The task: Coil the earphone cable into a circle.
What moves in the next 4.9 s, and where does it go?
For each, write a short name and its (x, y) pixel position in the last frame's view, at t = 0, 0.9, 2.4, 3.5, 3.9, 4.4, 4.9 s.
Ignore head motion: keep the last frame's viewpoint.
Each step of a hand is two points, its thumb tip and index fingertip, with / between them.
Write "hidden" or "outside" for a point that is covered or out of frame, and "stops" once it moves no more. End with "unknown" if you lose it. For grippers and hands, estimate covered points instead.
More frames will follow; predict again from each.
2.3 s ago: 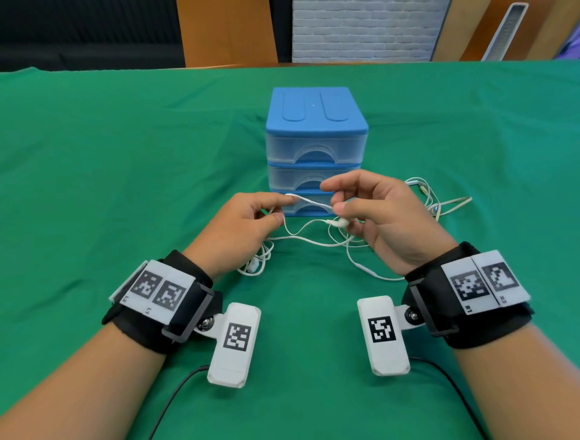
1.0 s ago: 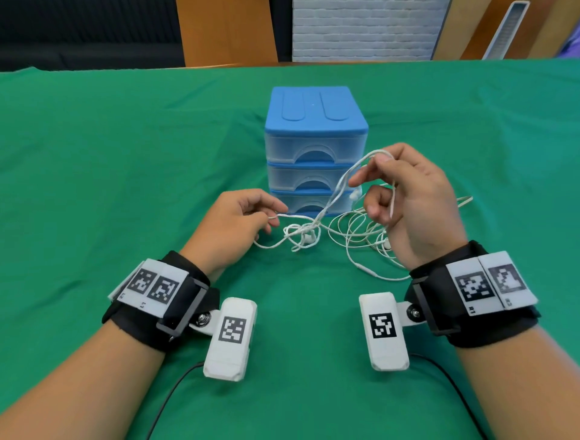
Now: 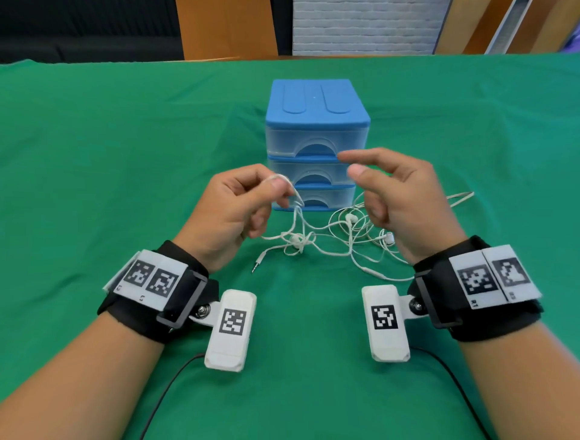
white wired earphones: (304, 231) (333, 194) (318, 185) (313, 204) (316, 209) (315, 215) (317, 207)
left hand: (284, 183)/(286, 194) (255, 179)/(263, 184) (286, 195)/(293, 192) (292, 194)/(292, 190) (296, 197)/(296, 191) (303, 199)/(299, 200) (286, 193)/(282, 201)
right hand: (353, 169)/(343, 159) (505, 121)/(493, 134) (427, 125)/(411, 150) (335, 194)/(329, 208) (324, 196)/(323, 199) (315, 201)/(319, 207) (352, 187)/(349, 190)

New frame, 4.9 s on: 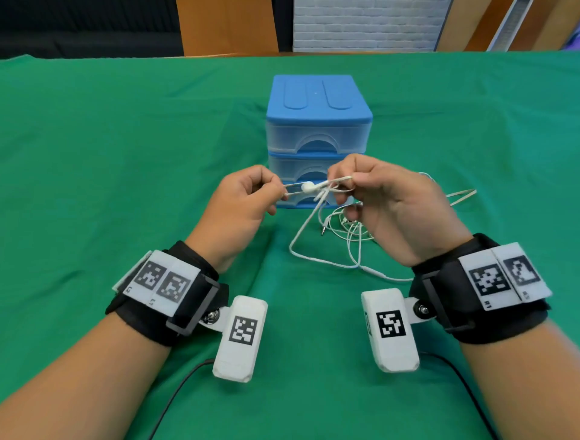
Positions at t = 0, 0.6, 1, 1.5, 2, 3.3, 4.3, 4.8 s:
white wired earphones: (319, 204) (307, 208) (317, 211) (322, 211) (316, 214) (302, 223) (303, 218) (312, 221)
left hand: (287, 190)/(283, 198) (287, 182)/(282, 186) (316, 203)/(307, 216) (291, 186)/(297, 191) (291, 176)/(297, 180) (290, 193)/(287, 199) (286, 179)/(294, 178) (306, 192)/(300, 183)
right hand: (355, 183)/(351, 186) (346, 169)/(341, 170) (354, 155)/(351, 159) (359, 201)/(347, 212) (324, 218)/(320, 180) (347, 180)/(343, 165) (313, 224)/(306, 207) (313, 206)/(313, 177)

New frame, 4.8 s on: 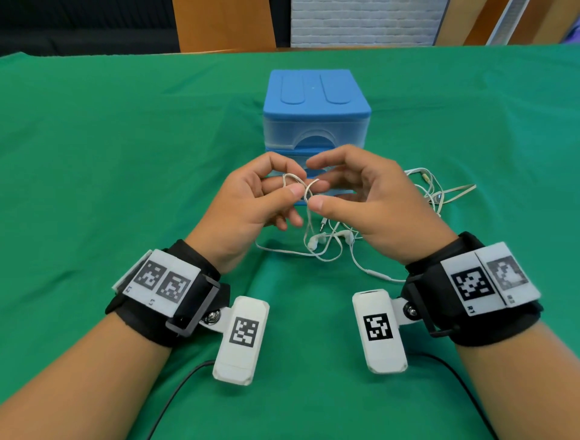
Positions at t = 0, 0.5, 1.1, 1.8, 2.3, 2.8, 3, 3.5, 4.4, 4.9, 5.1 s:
white wired earphones: (311, 218) (315, 212) (307, 224) (316, 209) (304, 212) (315, 210) (312, 215) (325, 217) (290, 219) (286, 207) (279, 210)
left hand: (304, 188)/(298, 179) (286, 175)/(280, 172) (302, 183)/(294, 177) (282, 177)/(283, 193) (262, 163)/(260, 183) (274, 166)/(282, 160) (297, 188)/(307, 177) (297, 184)/(305, 165) (231, 130)/(248, 142) (289, 174)/(286, 151) (288, 179)/(300, 170)
right hand: (311, 202)/(312, 173) (360, 198)/(360, 198) (312, 210)/(319, 218) (416, 109)/(417, 113) (448, 94)/(451, 107) (338, 189)/(341, 201) (318, 191)/(313, 175) (311, 188)/(314, 213) (334, 215)/(328, 237) (303, 182)/(290, 179) (310, 166)/(317, 188)

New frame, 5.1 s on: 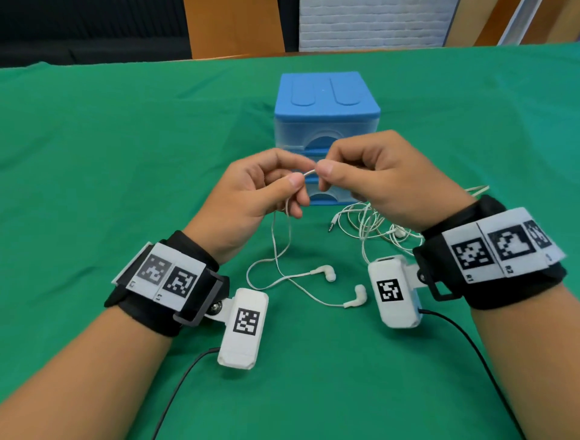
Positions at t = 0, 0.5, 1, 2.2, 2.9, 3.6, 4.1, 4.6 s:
white wired earphones: (290, 209) (306, 179) (331, 160) (323, 132) (310, 149) (330, 125) (354, 154) (342, 130)
left hand: (299, 179)/(311, 169) (301, 172)/(310, 199) (339, 139)/(341, 175) (308, 134)/(331, 174) (328, 118)/(335, 148) (318, 129)/(322, 164) (323, 128)/(347, 153) (331, 135)/(341, 160)
right hand: (320, 166)/(327, 187) (385, 99)/(380, 130) (443, 67)/(439, 98) (395, 6)/(398, 47) (338, 99)/(347, 121) (459, 7)/(444, 35) (360, 66)/(366, 94) (463, 18)/(456, 48)

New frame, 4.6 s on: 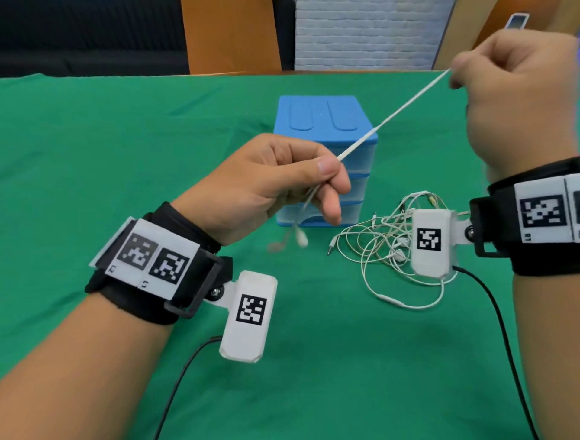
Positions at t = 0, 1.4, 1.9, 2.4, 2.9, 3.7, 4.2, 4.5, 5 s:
white wired earphones: (341, 158) (332, 158) (333, 174) (308, 140) (289, 156) (323, 162) (324, 170) (317, 181) (326, 173)
left hand: (331, 165)/(341, 191) (326, 158)/(330, 193) (331, 170)/(355, 188) (297, 118)/(279, 166) (280, 117)/(294, 95) (325, 168)/(342, 171) (318, 171)/(327, 191) (315, 189)/(328, 198) (335, 169)/(344, 175)
right hand: (459, 55)/(452, 82) (350, 105)/(363, 123) (335, 117)/(349, 136) (344, 133)/(359, 159) (306, 190)/(313, 211) (341, 131)/(358, 143) (355, 148)/(368, 160) (354, 146)/(369, 161) (337, 135)/(357, 153)

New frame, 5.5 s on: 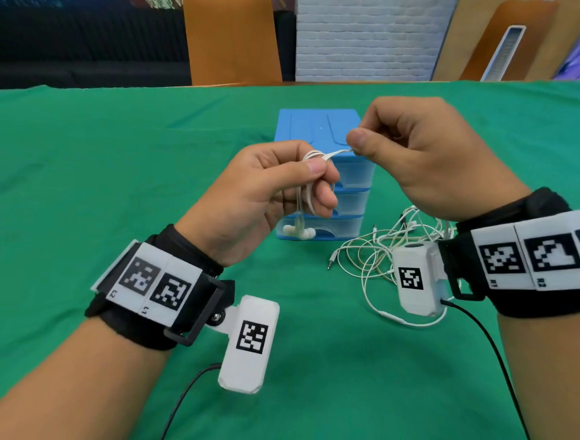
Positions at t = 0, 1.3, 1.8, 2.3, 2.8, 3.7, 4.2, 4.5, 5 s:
white wired earphones: (310, 180) (317, 177) (293, 164) (304, 170) (288, 155) (280, 150) (321, 156) (285, 149) (322, 169)
left hand: (319, 167)/(330, 180) (319, 163)/(339, 165) (297, 145)/(310, 128) (304, 172)/(327, 151) (294, 128)/(310, 113) (275, 121)/(289, 107) (310, 153)/(333, 169) (283, 120)/(307, 109) (313, 170)/(318, 192)
right hand: (349, 131)/(363, 150) (333, 148)/(349, 169) (318, 176)/(319, 194) (331, 154)/(335, 178) (320, 170)/(332, 197) (299, 195)/(313, 218) (345, 126)/(350, 154) (320, 170)/(330, 196) (338, 145)/(347, 167)

